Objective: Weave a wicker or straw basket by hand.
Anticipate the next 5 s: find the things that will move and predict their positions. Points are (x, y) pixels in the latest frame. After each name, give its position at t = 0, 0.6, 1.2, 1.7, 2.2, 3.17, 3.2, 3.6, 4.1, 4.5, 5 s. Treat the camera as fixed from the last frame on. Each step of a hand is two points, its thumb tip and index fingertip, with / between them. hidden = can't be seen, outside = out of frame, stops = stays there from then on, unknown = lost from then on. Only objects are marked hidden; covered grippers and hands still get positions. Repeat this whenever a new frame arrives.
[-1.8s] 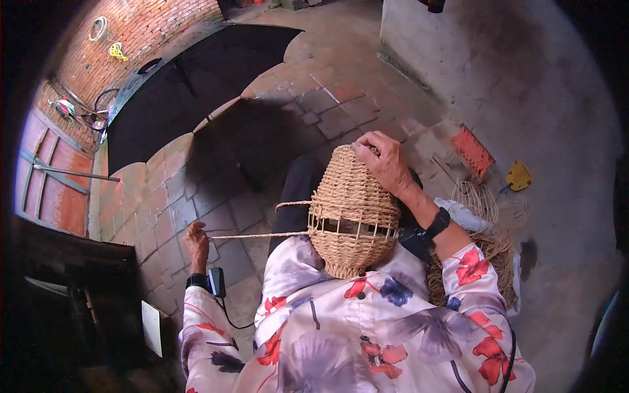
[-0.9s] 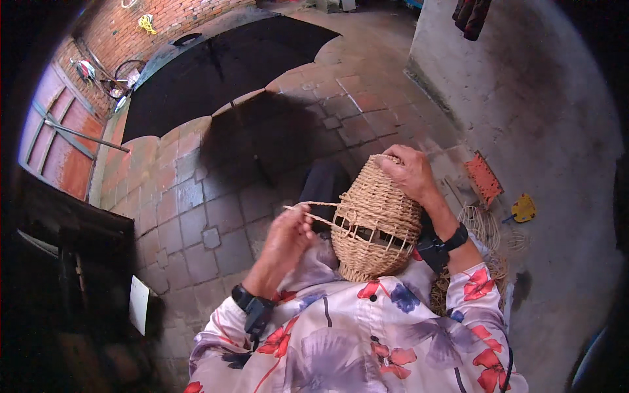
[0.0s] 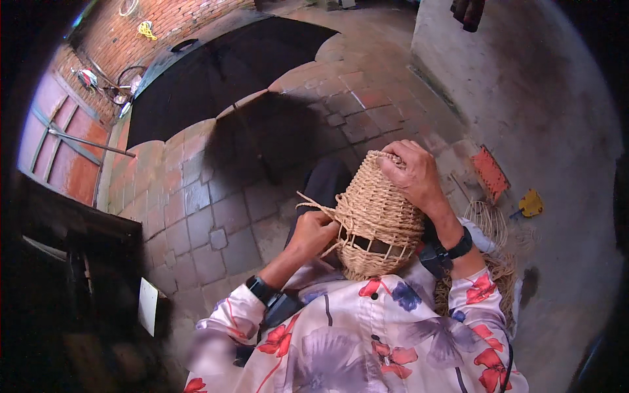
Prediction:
woven straw basket: (379, 215) (375, 219) (376, 220) (378, 218) (373, 217) (370, 220) (372, 219) (351, 230) (380, 223) stops
twisted straw weaving cord: (318, 205) (304, 221) (291, 250) (297, 249) (289, 263) (311, 222) (315, 220) (321, 216) (329, 210) (322, 226) (311, 214)
left hand: (336, 222)/(331, 223) (299, 218)/(299, 222) (336, 220)/(333, 225) (335, 219)/(330, 215) (333, 223)/(332, 230) (299, 222)/(298, 213) (300, 221)/(300, 212) (312, 232)/(317, 223) (331, 234)/(331, 225) (312, 221)/(313, 213) (279, 214)/(278, 208)
right hand: (383, 159)/(391, 155) (388, 156)/(392, 160) (391, 159)/(395, 162) (392, 160)/(397, 160) (382, 156)/(387, 158) (373, 158)/(373, 156) (375, 158)/(374, 156) (352, 165)/(354, 165) (383, 161)/(382, 155) (381, 163)/(383, 161) (379, 160)/(386, 159)

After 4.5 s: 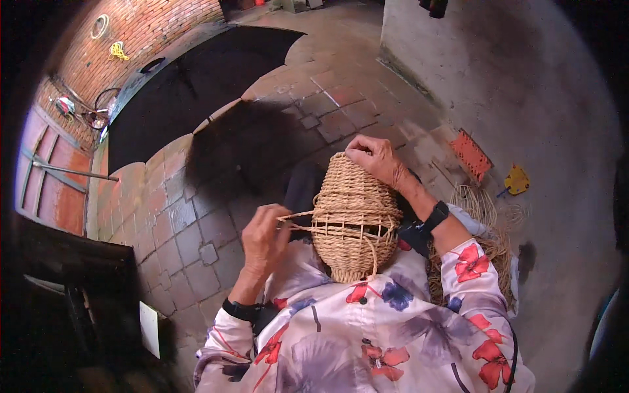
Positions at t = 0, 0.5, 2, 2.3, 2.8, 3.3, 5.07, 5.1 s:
twisted straw weaving cord: (298, 226) (287, 217) (300, 215) (268, 225) (291, 205) (297, 209) (290, 186) (296, 188)
left hand: (287, 222)/(286, 214) (256, 220)/(254, 214) (289, 209)/(296, 208) (237, 212)/(246, 207) (289, 214)/(300, 219) (311, 219)/(312, 221) (288, 213)/(291, 216) (294, 211)/(298, 214)

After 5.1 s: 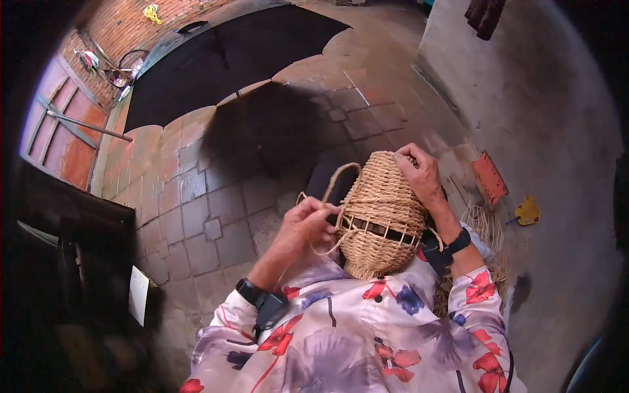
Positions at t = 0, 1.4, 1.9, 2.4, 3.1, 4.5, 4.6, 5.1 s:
woven straw basket: (380, 214) (386, 206) (382, 211) (381, 211) (378, 212) (379, 179) (379, 179) (381, 192)
twisted straw weaving cord: (330, 185) (333, 189) (360, 215) (361, 215) (329, 201) (314, 174) (308, 171) (313, 174)
left hand: (324, 209)/(327, 212) (344, 215)/(342, 224) (351, 221)/(352, 225) (352, 222)/(348, 227) (330, 219)/(332, 210) (318, 187)/(310, 182) (324, 192)/(320, 192) (334, 200)/(331, 199)
right hand: (398, 157)/(401, 158) (404, 150)/(407, 150) (382, 152)/(390, 154) (386, 153)/(391, 155) (388, 154)/(391, 154) (412, 145)/(412, 138) stops

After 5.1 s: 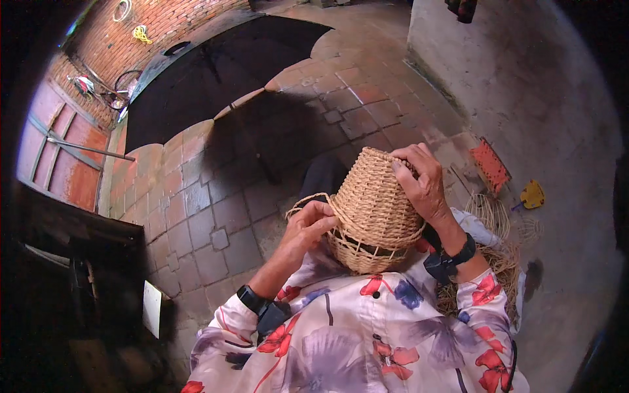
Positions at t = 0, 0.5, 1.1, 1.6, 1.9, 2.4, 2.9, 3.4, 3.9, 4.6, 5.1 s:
woven straw basket: (376, 210) (374, 210) (377, 217) (382, 217) (375, 223) (372, 223) (371, 224) (373, 217) (375, 215) (374, 226) (373, 221)
twisted straw weaving cord: (314, 197) (343, 212) (386, 163) (355, 148) (339, 213) (318, 200) (322, 194) (353, 209) (350, 213) (323, 207) (342, 226)
left hand: (335, 220)/(333, 218) (335, 222)/(332, 214) (339, 229)/(335, 216) (350, 232)/(345, 217) (351, 226)/(347, 224) (324, 220)/(326, 224) (325, 214)/(328, 217) (346, 229)/(347, 228) (347, 237)/(341, 240) (326, 217)/(335, 222) (338, 239)/(347, 235)
right hand: (398, 165)/(398, 159) (366, 234)/(374, 221) (430, 156)/(430, 151) (390, 116)/(385, 105) (364, 176)/(363, 165) (369, 170)/(370, 160) (371, 170)/(370, 162) (373, 163)/(375, 156) (373, 161)/(376, 156) (372, 167)/(376, 160) (384, 163)/(387, 168)

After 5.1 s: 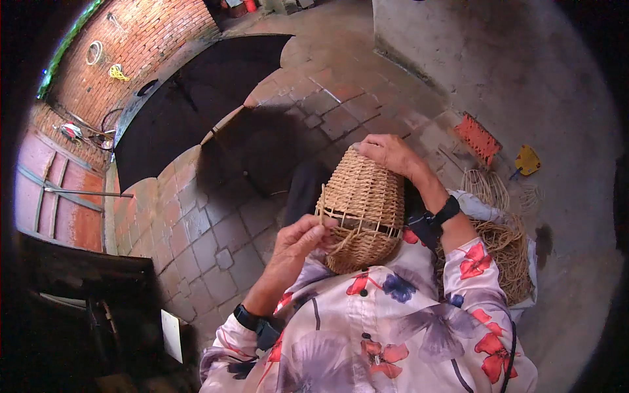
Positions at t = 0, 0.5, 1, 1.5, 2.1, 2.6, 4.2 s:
woven straw basket: (361, 208) (365, 200) (371, 200) (368, 200) (368, 207) stops
twisted straw weaving cord: (323, 214) (339, 229) (330, 185) (343, 207) (322, 214) (334, 229) (313, 222)
left hand: (320, 228)/(331, 223) (333, 227)/(337, 229) (336, 221)/(330, 222) (338, 219)/(337, 224) (301, 211)/(303, 214) (321, 223)/(323, 214) (294, 224)/(289, 221)
right hand: (359, 147)/(365, 153) (372, 140)/(385, 145) (372, 143)/(384, 144) (371, 143)/(381, 143) (361, 146)/(372, 147) (363, 149)/(371, 145) (362, 142)/(370, 142)

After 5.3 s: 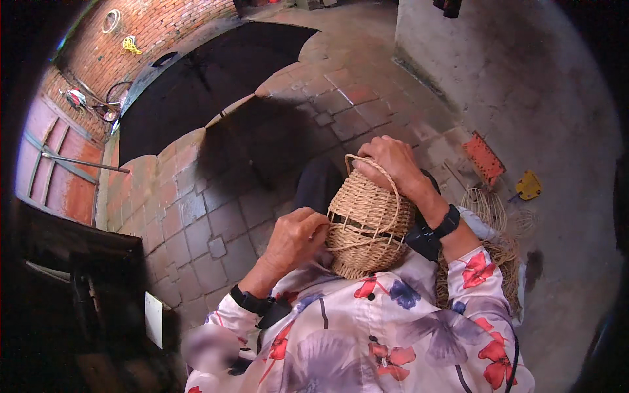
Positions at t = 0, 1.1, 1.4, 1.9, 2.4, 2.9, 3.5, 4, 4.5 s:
woven straw basket: (369, 218) (369, 219) (368, 216) (369, 210) (365, 209) (353, 198) (354, 195) (357, 199) (357, 201)
twisted straw weaving cord: (354, 243) (243, 259) (285, 247) (302, 194) (301, 207) (313, 239) (319, 262) (349, 257) (257, 213)
left hand: (322, 230)/(325, 220) (175, 269)/(173, 274) (229, 236)/(231, 240) (329, 215)/(327, 218) (325, 216)/(325, 219) (309, 199)/(313, 202) (321, 196)/(321, 200) (340, 204)/(334, 210) (187, 200)/(183, 200)
right hand: (359, 164)/(365, 158) (360, 162)/(365, 156) (361, 163)/(366, 154) (363, 162)/(367, 150) (364, 157)/(365, 148) (378, 153)/(376, 147) (378, 152)/(376, 145) (353, 142)/(355, 137) (354, 146)/(357, 141)

